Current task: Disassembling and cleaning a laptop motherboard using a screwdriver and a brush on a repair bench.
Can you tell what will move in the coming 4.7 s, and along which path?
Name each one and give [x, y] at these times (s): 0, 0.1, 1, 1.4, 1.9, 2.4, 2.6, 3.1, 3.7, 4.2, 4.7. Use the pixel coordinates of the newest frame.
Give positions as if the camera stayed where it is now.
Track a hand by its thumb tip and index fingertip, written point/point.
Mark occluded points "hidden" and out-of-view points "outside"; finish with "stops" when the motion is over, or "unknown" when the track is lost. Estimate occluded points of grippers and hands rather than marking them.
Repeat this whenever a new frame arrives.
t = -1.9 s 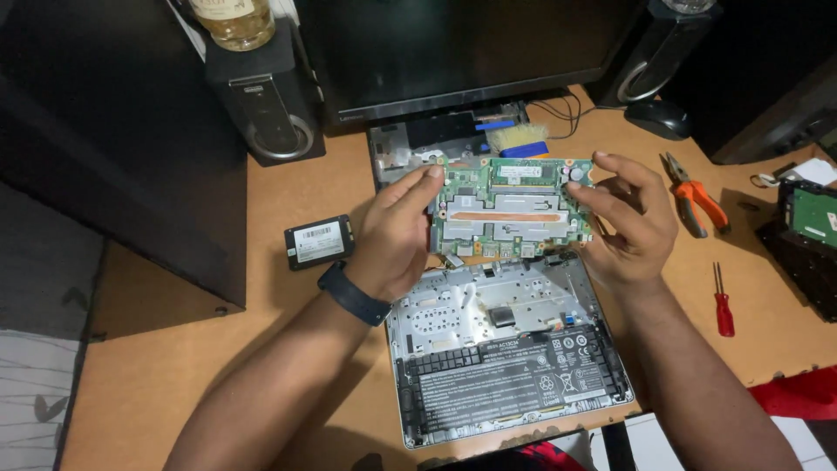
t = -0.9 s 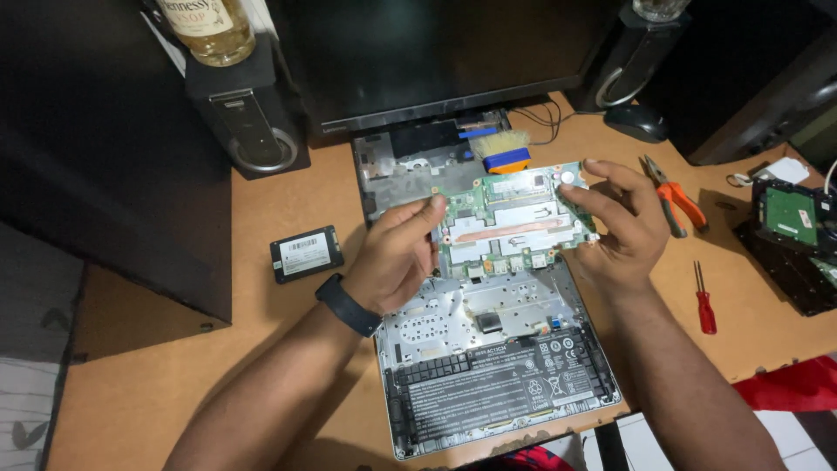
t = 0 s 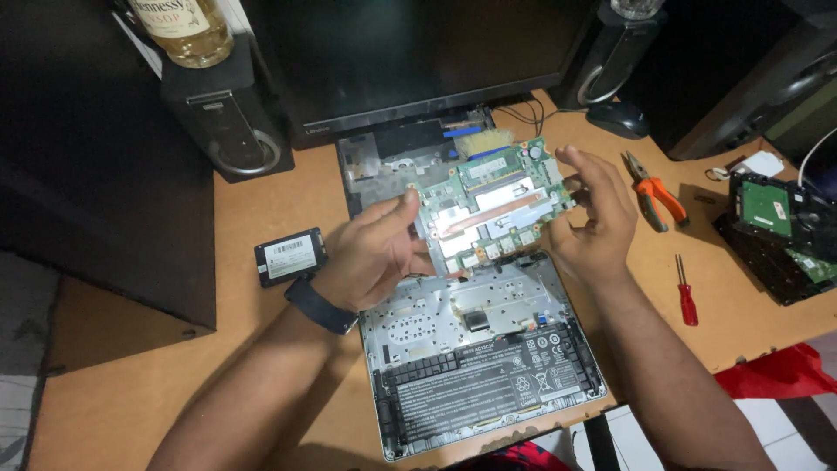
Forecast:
green laptop motherboard: [492, 209] [484, 205] [469, 210] [478, 209] [475, 203] [468, 210] [470, 217] [461, 208] [449, 201] [440, 199] [440, 204]
left hand: [416, 187]/[457, 213] [407, 177]/[456, 201] [387, 172]/[429, 190] [387, 173]/[421, 164] [384, 214]/[414, 153] [388, 219]/[420, 163] [383, 204]/[417, 188] [370, 211]/[406, 196] [364, 204]/[397, 185] [348, 196]/[385, 179] [347, 200]/[385, 183]
right hand: [564, 195]/[573, 146] [562, 195]/[577, 143] [536, 221]/[535, 186] [547, 211]/[542, 182] [542, 213]/[537, 184] [541, 219]/[532, 194] [539, 216]/[529, 192] [554, 221]/[558, 177] outside outside outside

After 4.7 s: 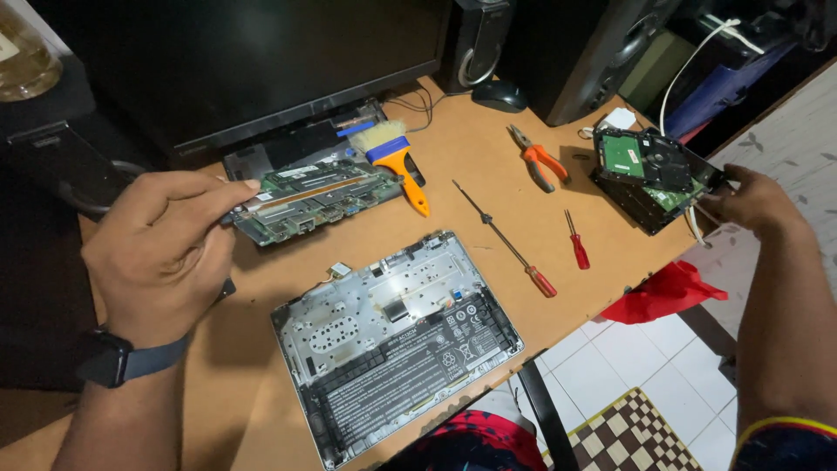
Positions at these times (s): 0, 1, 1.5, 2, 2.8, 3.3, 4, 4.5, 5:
green laptop motherboard: [314, 200] [308, 206] [305, 203] [303, 202] [297, 198] [291, 194] [299, 197] [301, 199] [294, 194]
blue smartphone: [697, 169] [740, 145] [753, 185] [771, 236] [733, 236] [674, 219] [661, 192] [659, 187] [656, 187]
left hand: [210, 214]/[246, 189] [210, 210]/[241, 188] [205, 208]/[242, 182] [203, 205]/[239, 182] [202, 201]/[234, 177] [196, 204]/[232, 178] [207, 205]/[239, 182] [211, 205]/[243, 182] [203, 203]/[234, 180]
right hand: [706, 202]/[730, 165] [758, 180]/[788, 126] unknown

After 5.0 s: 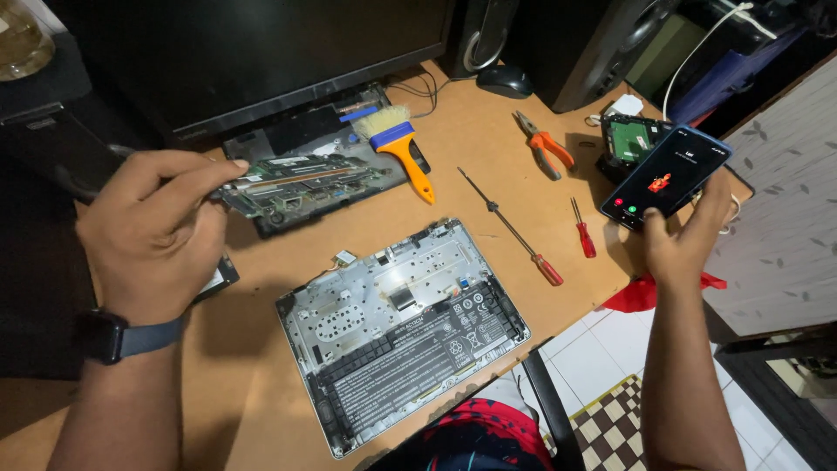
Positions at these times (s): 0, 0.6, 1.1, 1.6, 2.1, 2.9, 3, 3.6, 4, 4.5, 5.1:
green laptop motherboard: [298, 184] [292, 181] [290, 181] [290, 182] [289, 181] [285, 182] [284, 183] [287, 183] [340, 183] [381, 182] [392, 181]
left hand: [205, 194]/[237, 170] [198, 194]/[232, 166] [195, 195]/[232, 165] [197, 196]/[231, 167] [196, 195]/[230, 165] [193, 190]/[224, 162] [186, 196]/[221, 165] [187, 203]/[224, 165] [268, 198]/[283, 180] [335, 206]/[331, 217] [354, 220]/[350, 187]
right hand: [655, 213]/[702, 155] [643, 209]/[691, 168] [654, 224]/[696, 170] [640, 223]/[695, 174] [645, 218]/[700, 175] [658, 235]/[714, 211] [657, 231]/[714, 205] [543, 264]/[537, 246] [484, 190]/[475, 133] [437, 196]/[443, 208] [456, 193]/[454, 202]

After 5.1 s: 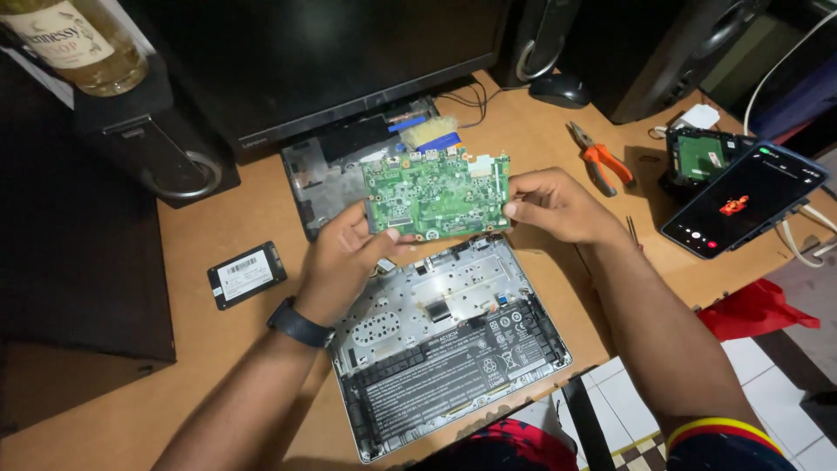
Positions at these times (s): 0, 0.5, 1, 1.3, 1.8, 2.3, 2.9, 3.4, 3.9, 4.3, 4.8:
green laptop motherboard: [437, 195] [437, 197] [407, 177] [405, 231] [441, 290] [410, 298] [383, 285] [383, 283] [379, 288] [386, 284] [396, 295]
small red screwdriver: [633, 233] [633, 233] [633, 233] [633, 233] [633, 233] [633, 233] [633, 233] [633, 233] [633, 233] [630, 254] [569, 304]
long red-handled screwdriver: [555, 254] [555, 254] [555, 254] [555, 254] [555, 254] [555, 254] [573, 249] [571, 249] stops
left hand: [397, 232]/[395, 199] [393, 232]/[396, 207] [348, 212]/[354, 184] [336, 264]/[356, 243] [340, 308]/[328, 248] [370, 321]/[376, 294] [348, 310]/[360, 280] [352, 314]/[364, 288] [358, 312]/[361, 306] [358, 316]/[365, 285] [373, 321]/[378, 297]
right hand: [502, 209]/[499, 218] [504, 211]/[499, 217] [524, 195]/[497, 191] [541, 180]/[501, 170] [502, 293]/[497, 255] [475, 309]/[477, 271] [573, 288]/[594, 265] [585, 285]/[589, 273] [580, 286]/[589, 272] [642, 271]/[660, 255] [597, 294]/[591, 294]

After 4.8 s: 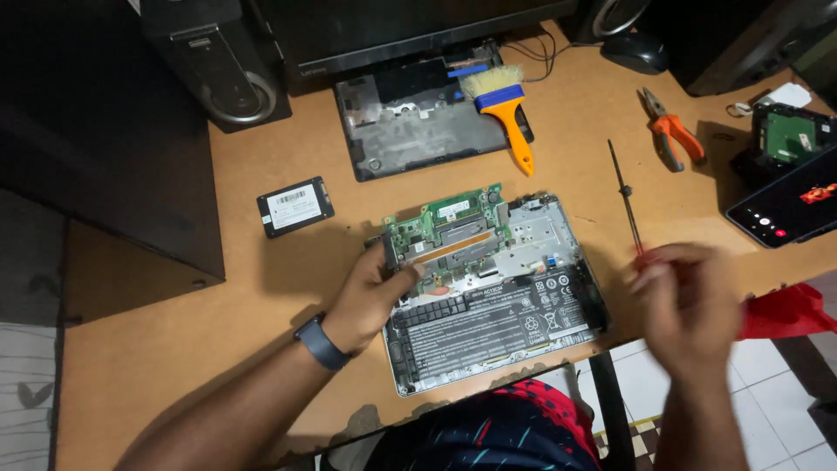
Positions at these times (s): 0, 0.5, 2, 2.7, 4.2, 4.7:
green laptop motherboard: [449, 241] [445, 239] [423, 217] [424, 221] [423, 227] [424, 229]
small red screwdriver: [643, 264] [498, 276] [475, 252] [477, 241] [476, 241] [483, 239]
left hand: [424, 263]/[429, 241] [441, 274]/[440, 256] [423, 251]/[426, 270] [427, 253]/[432, 272] [433, 250]/[437, 258] [433, 250]/[435, 260]
right hand: [660, 263]/[653, 262] [505, 283]/[499, 272] [481, 261]/[484, 243] [475, 252]/[482, 225] [474, 249]/[469, 227] [491, 240]/[477, 233]

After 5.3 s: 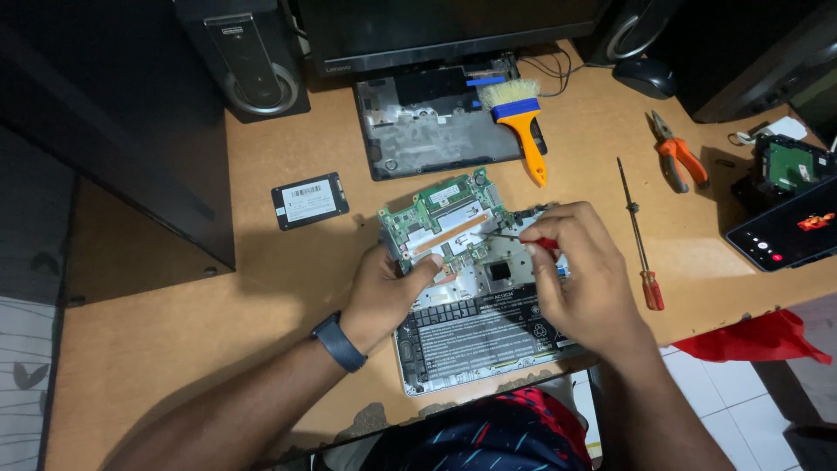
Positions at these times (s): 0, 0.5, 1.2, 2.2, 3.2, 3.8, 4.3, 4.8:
green laptop motherboard: [445, 226] [419, 204] [428, 214] [433, 219] [433, 217] [405, 194] [416, 201] [420, 205]
small red screwdriver: [534, 241] [587, 252] [627, 245] [675, 234] [623, 254] [635, 229] [607, 235] hidden
left hand: [443, 243]/[444, 253] [416, 225]/[415, 223] [419, 244]/[424, 223] [423, 246]/[429, 235] [425, 246]/[430, 241] [399, 223]/[397, 205] [409, 234]/[407, 226] [412, 235]/[414, 233]
right hand: [534, 241]/[520, 234] [605, 258]/[599, 248] [639, 249]/[635, 241] [688, 236]/[682, 231] [630, 260]/[633, 255] [632, 232]/[632, 229] [609, 256]/[607, 233] [619, 264]/[605, 231]

